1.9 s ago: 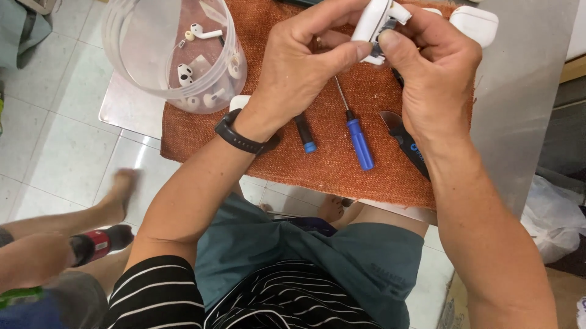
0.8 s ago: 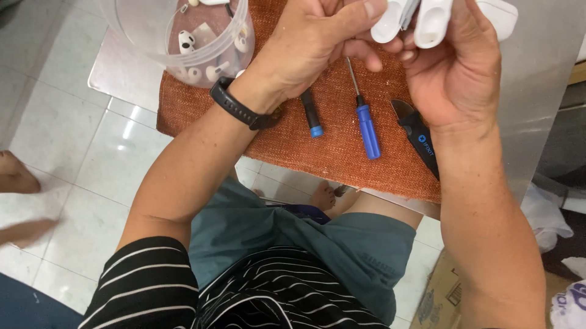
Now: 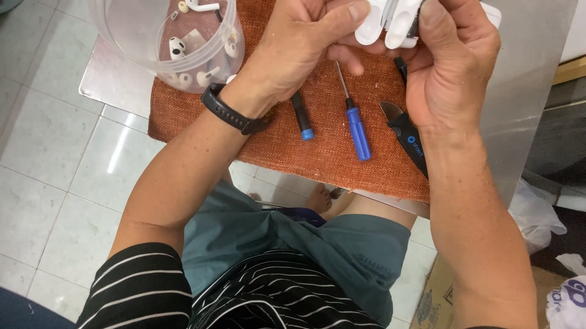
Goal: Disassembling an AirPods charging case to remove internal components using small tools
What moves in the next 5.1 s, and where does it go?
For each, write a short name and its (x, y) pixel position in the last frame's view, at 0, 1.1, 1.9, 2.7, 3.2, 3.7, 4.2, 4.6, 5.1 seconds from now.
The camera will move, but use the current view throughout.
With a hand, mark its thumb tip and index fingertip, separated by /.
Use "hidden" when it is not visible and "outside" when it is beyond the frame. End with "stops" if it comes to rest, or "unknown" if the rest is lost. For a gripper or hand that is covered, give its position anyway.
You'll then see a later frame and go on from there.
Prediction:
white AirPods case lid: (372, 20) (370, 9) (369, 11) (371, 9) (371, 5) outside (371, 3) (369, 0) (363, 6)
white inner earbud housing: (404, 22) (389, 18) (390, 16) (388, 18) (380, 23) (385, 11) (374, 29) (369, 31) (380, 24)
left hand: (364, 11)/(379, 14) (376, 26)/outside (365, 14)/outside (376, 33)/outside (364, 9)/outside (368, 14)/outside (369, 29)/outside (368, 24)/outside (360, 4)/outside
right hand: (429, 6)/outside (389, 13)/outside (401, 10)/outside (378, 25)/outside (377, 15)/(382, 9) (385, 22)/(385, 17) (386, 19)/outside (376, 25)/(383, 5) (391, 16)/outside

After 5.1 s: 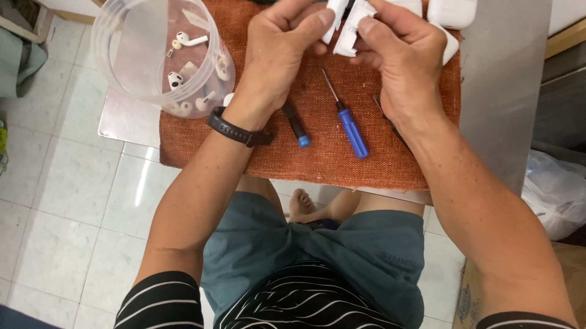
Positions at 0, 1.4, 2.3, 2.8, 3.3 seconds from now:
white AirPods case lid: (334, 16) (337, 28) (333, 30) (339, 26) (342, 24)
left hand: (331, 14)/outside (344, 33)/(320, 45) (340, 33)/(334, 40) (345, 34)/(348, 20) (339, 26)/(347, 18)
right hand: (362, 20)/outside (358, 23)/(363, 5) (358, 25)/(357, 20) (361, 25)/(366, 1) (363, 22)/(362, 3)

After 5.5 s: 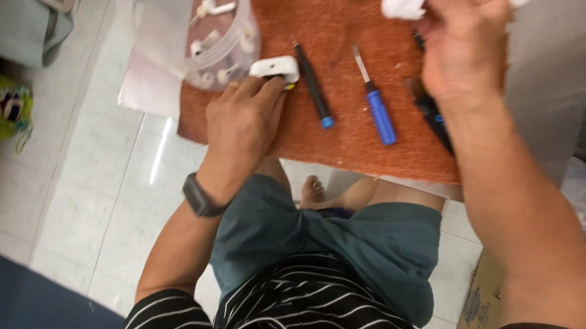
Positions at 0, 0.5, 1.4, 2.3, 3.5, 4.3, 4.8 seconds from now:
white outer case shell with electronics: (274, 69) (279, 69) (287, 70) stops
left hand: (282, 86)/(281, 88) outside outside outside outside outside outside

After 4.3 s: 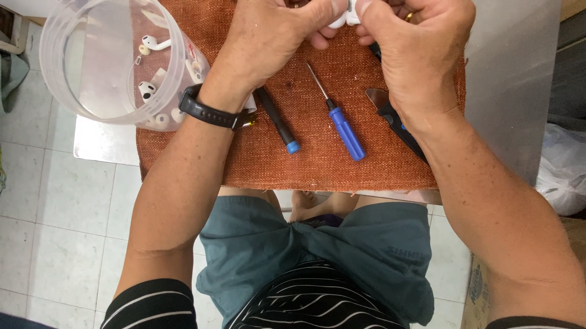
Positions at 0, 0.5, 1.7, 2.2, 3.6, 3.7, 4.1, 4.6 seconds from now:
white AirPods case lid: (338, 16) (338, 6) outside outside outside outside outside outside
white inner earbud housing: (355, 13) (356, 4) outside outside outside outside outside outside
left hand: outside/(332, 17) outside/(337, 5) (352, 5)/outside (354, 6)/outside outside outside outside outside
right hand: (365, 1)/(361, 11) outside outside outside outside outside outside outside

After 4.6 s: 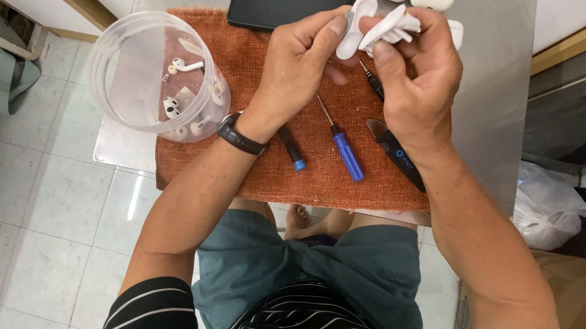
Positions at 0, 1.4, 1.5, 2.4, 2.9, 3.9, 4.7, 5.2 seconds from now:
white AirPods case lid: (355, 28) (368, 24) (369, 24) (372, 25) (362, 38) (374, 19) (363, 34) (365, 34)
white inner earbud housing: (390, 28) (393, 33) (392, 32) (387, 30) (365, 62) (388, 31) (382, 40) (387, 39)
left hand: (342, 23)/(360, 10) (353, 32)/(363, 9) (355, 33)/(362, 10) (353, 38)/(364, 16) (343, 32)/(362, 28) (357, 36)/(363, 17) (357, 33)/(365, 12) (355, 31)/(366, 18)
right hand: (376, 43)/(389, 20) (380, 46)/(393, 29) (377, 46)/(391, 29) (370, 45)/(380, 31) (375, 52)/(382, 49) (375, 42)/(376, 42) (377, 39)/(371, 20) (378, 34)/(376, 19)

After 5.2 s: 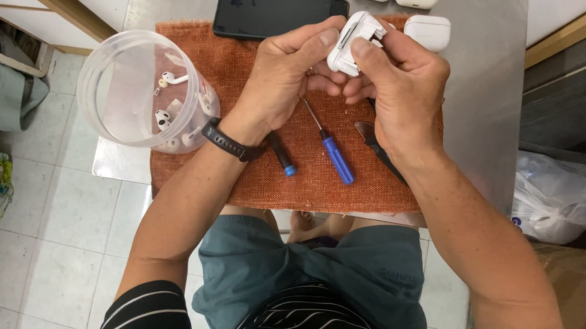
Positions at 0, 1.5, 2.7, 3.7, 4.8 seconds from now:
white AirPods case lid: (344, 40) (350, 33) (344, 28) (358, 49) (357, 48)
white inner earbud housing: (363, 45) (359, 50) (362, 48) (329, 93) (329, 93)
left hand: (332, 38)/(345, 24) (330, 50)/(343, 24) (318, 34)/(336, 18) (326, 44)/(352, 37) (333, 51)/(348, 26)
right hand: (354, 41)/(353, 25) (362, 55)/outside (370, 45)/(375, 3) (366, 42)/(356, 33) (359, 43)/(354, 26)

